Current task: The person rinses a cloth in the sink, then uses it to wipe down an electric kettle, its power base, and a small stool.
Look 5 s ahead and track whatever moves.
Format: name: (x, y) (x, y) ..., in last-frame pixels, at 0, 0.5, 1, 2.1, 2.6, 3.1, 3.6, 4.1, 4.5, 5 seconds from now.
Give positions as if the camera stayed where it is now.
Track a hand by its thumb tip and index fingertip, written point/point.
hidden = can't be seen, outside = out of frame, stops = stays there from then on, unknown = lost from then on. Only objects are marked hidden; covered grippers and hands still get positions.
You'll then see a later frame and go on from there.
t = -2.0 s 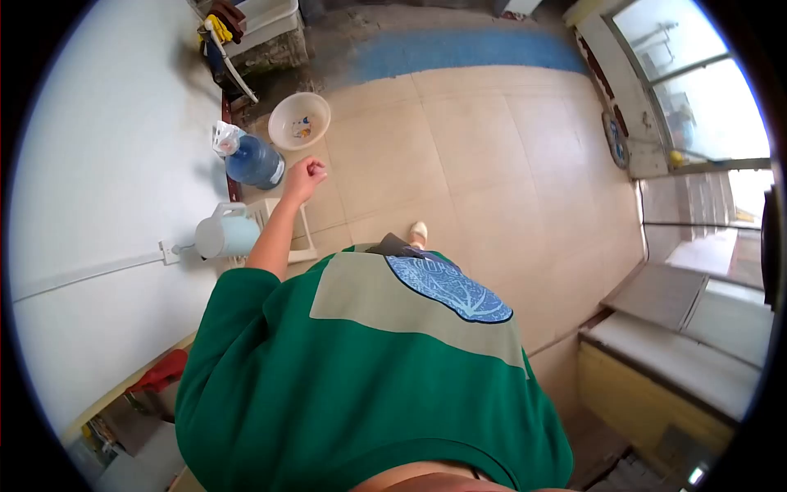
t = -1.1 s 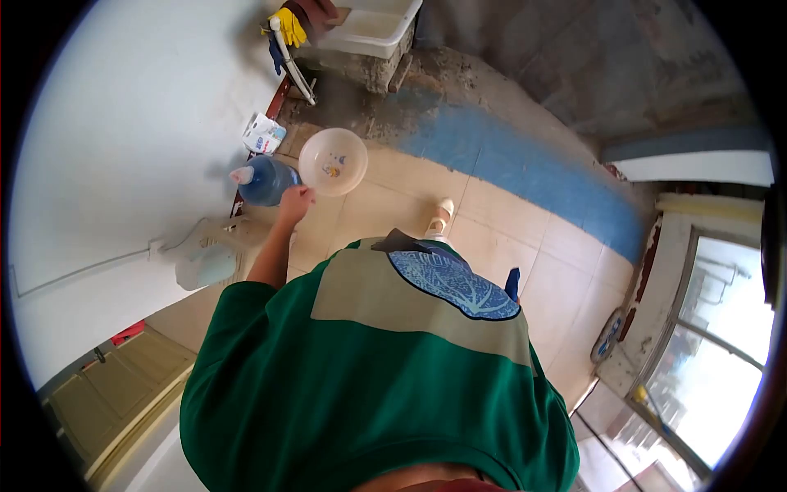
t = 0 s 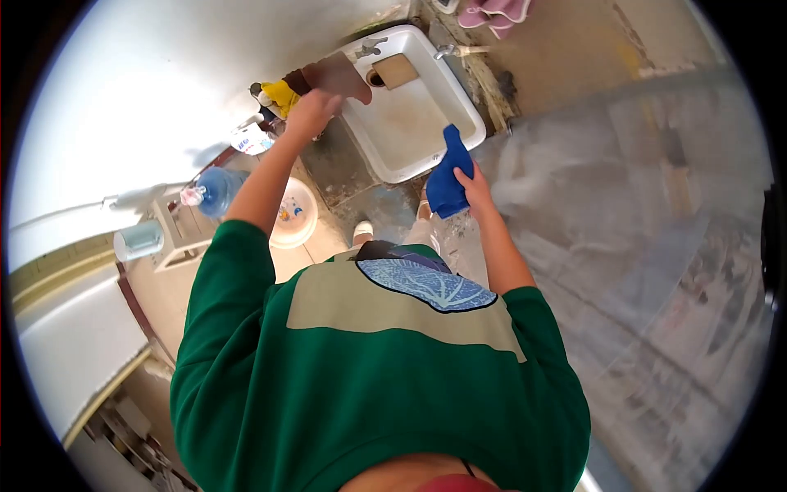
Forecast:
dark blue cloth: (450, 176) (399, 80) (387, 55) (384, 64) (398, 64) (392, 68) (389, 71) (388, 72) (389, 67) (395, 72)
white faucet lever handle: (373, 46) (376, 36) (378, 29) (370, 44) stops
left hand: (339, 105)/(334, 106) (385, 41)/(375, 44) (388, 36)/(384, 31) (379, 62)/(366, 60) (389, 58)/(381, 62) (375, 57)/(375, 62) (376, 54)/(380, 63) (378, 63)/(374, 64) (376, 67)/(367, 73) (382, 64)/(373, 61)
right hand: (456, 169)/(461, 156) (411, 67)/(404, 68) (392, 54)/(387, 52) (397, 55)/(392, 60) (400, 58)/(398, 64) (393, 62)/(395, 66) (389, 62)/(390, 63) (395, 58)/(391, 62) (403, 60)/(398, 63) (402, 56)/(403, 60)

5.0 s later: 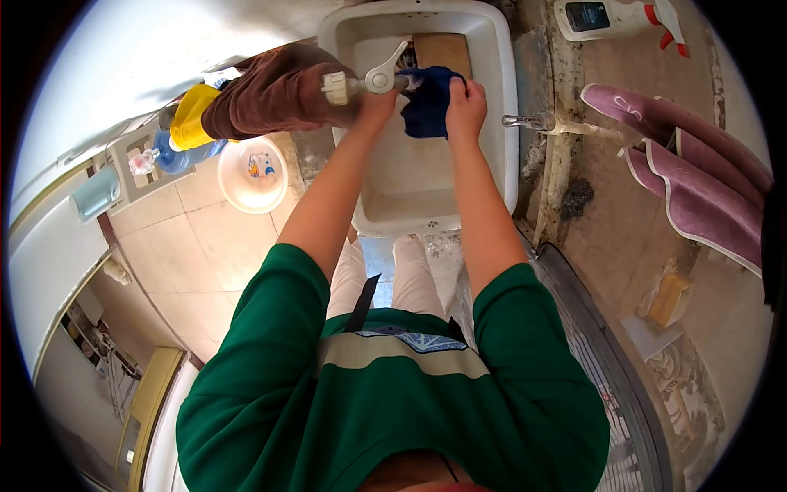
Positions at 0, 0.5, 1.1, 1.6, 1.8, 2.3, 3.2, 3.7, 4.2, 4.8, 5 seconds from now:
dark blue cloth: (429, 101) (416, 106) (413, 107) (417, 89) (423, 96) (408, 92) (420, 145) (440, 121) (475, 159) (509, 328) (485, 351)
white faucet lever handle: (385, 74) (385, 74) (385, 74) (385, 74) (385, 74) (385, 74) (385, 74) (385, 74) (392, 71) (314, 151) (283, 191)
left hand: (412, 80)/(400, 65) (402, 76)/(403, 79) (403, 72)/(406, 71) (417, 88)/(404, 70) (403, 85)/(400, 71) (379, 71)/(378, 69) (449, 135)/(454, 129) (453, 122)/(447, 127) (477, 123)/(451, 77) (344, 227)/(361, 195) (260, 338)/(255, 326)
right hand: (452, 80)/(453, 82) (445, 77)/(426, 78) (431, 75)/(426, 78) (440, 81)/(442, 81) (446, 79)/(444, 78) (433, 81)/(424, 88) (409, 154)/(402, 142) (397, 161)/(404, 154) (456, 194)/(474, 174) (486, 339)/(502, 315) (485, 373)/(495, 341)

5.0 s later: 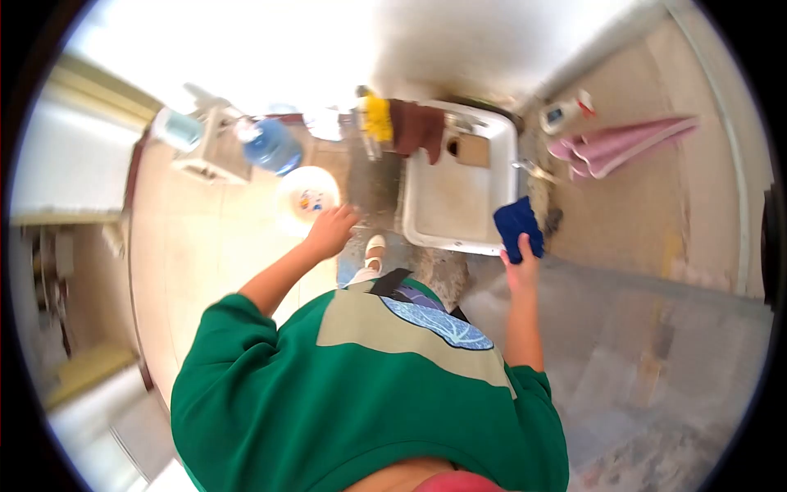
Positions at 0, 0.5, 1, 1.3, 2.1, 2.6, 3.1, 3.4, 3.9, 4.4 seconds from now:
dark blue cloth: (519, 228) (492, 249) (216, 266) (165, 246) (125, 209) (160, 140) (183, 121) (189, 121) (143, 126) (151, 130)
left hand: (351, 236)/(357, 221) (286, 392)/(284, 393) (224, 390)/(225, 390) (159, 340)/(160, 337) (133, 306)/(135, 305) (139, 163)/(145, 162) (171, 129)/(174, 132) (171, 138)/(171, 141) (161, 140)/(159, 140) (162, 142)/(161, 143)
right hand: (522, 237)/(522, 229) (490, 231)/(490, 233) (210, 260)/(219, 255) (158, 239)/(166, 235) (123, 201)/(127, 201) (158, 131)/(165, 132) (182, 111)/(188, 114) (189, 113)/(194, 115) (149, 130)/(142, 125) (157, 131)/(150, 130)

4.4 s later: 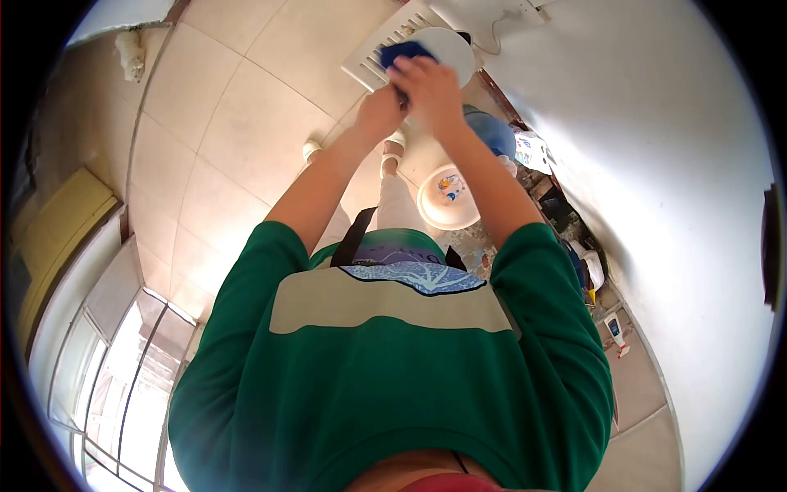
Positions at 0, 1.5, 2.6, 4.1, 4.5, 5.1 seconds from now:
dark blue cloth: (405, 59) (425, 87) (427, 99) (453, 188) (455, 189) (434, 185)
pale blue electric kettle: (440, 59) (434, 58) (435, 60) (428, 57) (427, 63) (343, 29)
left hand: (411, 104)/(397, 88) (412, 103)/(397, 87) (403, 113)/(402, 96) (420, 110)/(404, 94) (420, 110)/(404, 91) (305, 77)/(312, 58)
right hand: (421, 80)/(404, 60) (432, 109)/(422, 87) (427, 119)/(423, 98) (458, 187)/(464, 175) (465, 189)/(466, 178) (443, 185)/(447, 176)

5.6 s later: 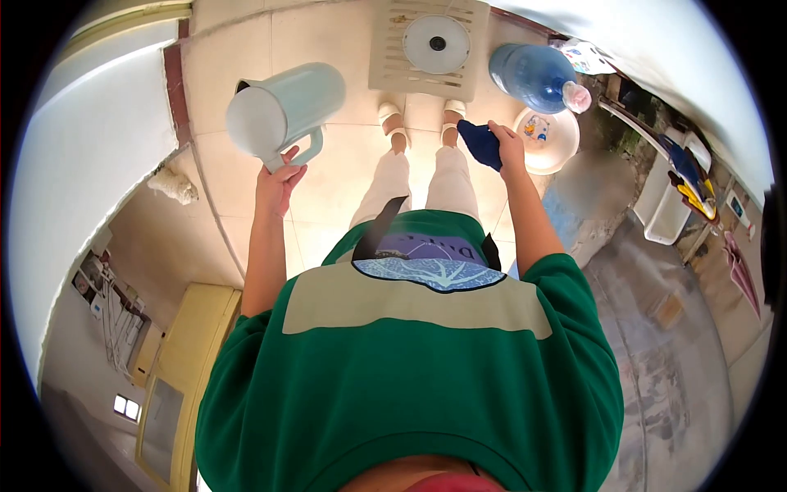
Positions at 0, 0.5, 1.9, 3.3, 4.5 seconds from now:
dark blue cloth: (480, 143) (486, 132) (459, 120) (499, 97) (436, 13)
pale blue electric kettle: (284, 109) (286, 119) (320, 71) stops
round white kettle power base: (437, 44) (437, 44) (437, 44) (347, 5) (276, 30)
left hand: (296, 168)/(289, 157) (307, 169)/(300, 163) (326, 101)/(313, 93) (308, 29)/(318, 25) (239, 62)/(248, 54)
right hand: (491, 123)/(488, 132) (493, 113)/(490, 114) (466, 111)/(468, 98) (521, 90)/(504, 81) (398, 23)/(395, 17)

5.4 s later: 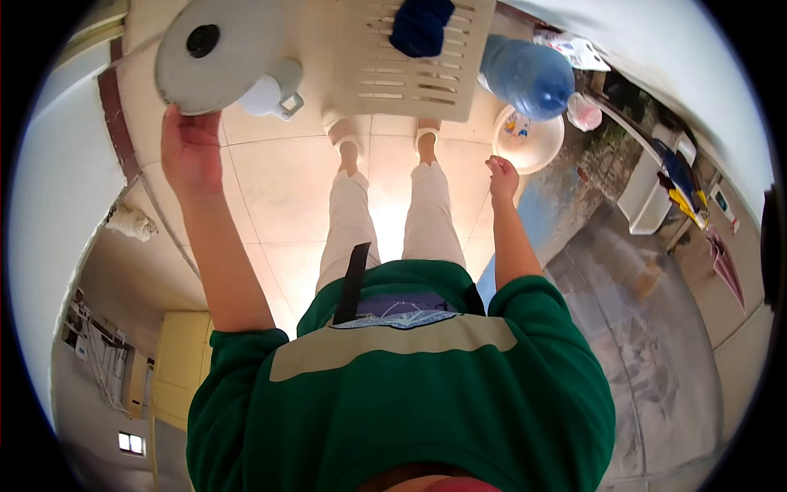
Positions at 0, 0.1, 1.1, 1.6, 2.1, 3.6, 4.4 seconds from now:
dark blue cloth: (421, 25) (421, 25) (480, 7) outside outside outside outside
round white kettle power base: (215, 48) (218, 46) (231, 39) (228, 40) (222, 46) (242, 58) (272, 57)
left hand: (170, 112)/(182, 90) (173, 110)/(184, 87) (184, 99)/(196, 85) (183, 97)/(193, 84) (179, 103)/(190, 90) (202, 102)/(210, 94) (235, 95)/(244, 89)
right hand: (491, 159)/(490, 157) (493, 170)/(492, 170) (454, 17)/(470, 3) (412, 2)/outside (409, 19)/(402, 11) (350, 13)/(336, 2) outside

